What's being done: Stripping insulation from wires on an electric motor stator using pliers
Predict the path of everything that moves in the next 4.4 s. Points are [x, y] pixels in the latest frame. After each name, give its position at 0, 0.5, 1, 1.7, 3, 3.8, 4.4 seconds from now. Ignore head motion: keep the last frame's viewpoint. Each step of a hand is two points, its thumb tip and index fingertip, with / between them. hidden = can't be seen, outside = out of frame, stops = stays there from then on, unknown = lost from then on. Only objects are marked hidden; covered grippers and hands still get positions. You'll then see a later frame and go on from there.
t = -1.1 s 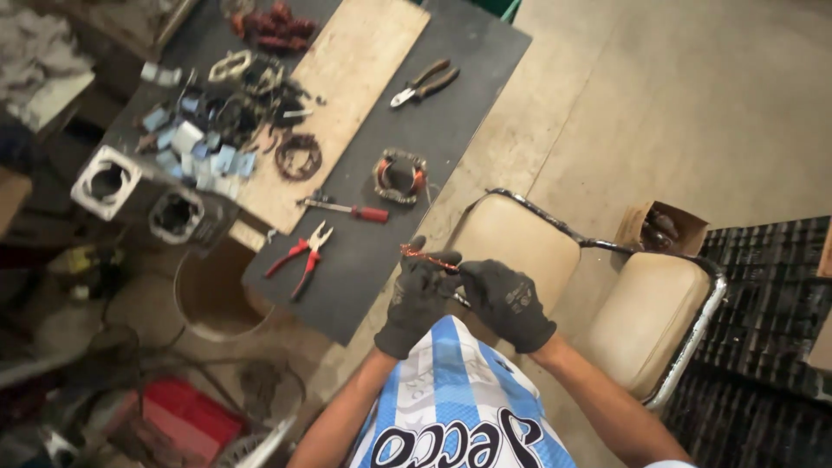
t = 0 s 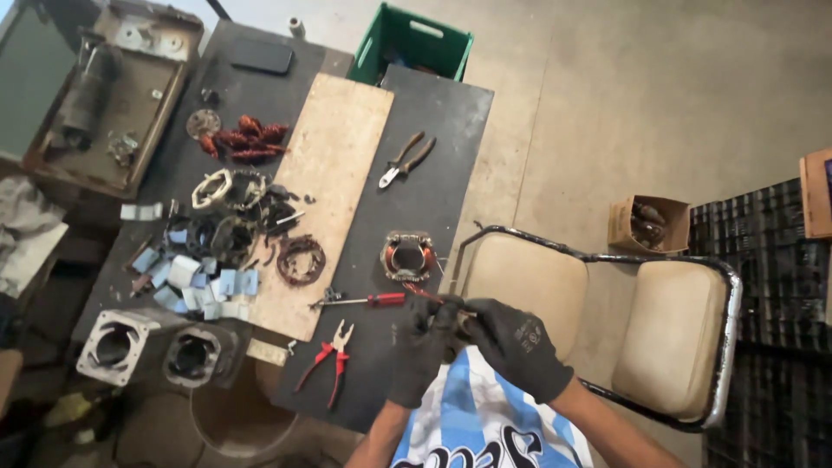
copper wire bundle: [430, 296] [437, 278] [442, 279] [445, 272] [449, 268] [457, 275] [454, 274]
left hand: [451, 310]/[453, 317] [458, 302]/[467, 301] [455, 294]/[463, 296] [457, 285]/[463, 285] [438, 261]/[444, 262] [446, 268]/[462, 269] [451, 266]/[464, 273]
right hand: [471, 326]/[467, 310] [472, 317]/[466, 298] [469, 305]/[481, 324] [475, 296]/[477, 305] [505, 294]/[503, 290] [519, 260]/[503, 269] [499, 279]/[495, 292]

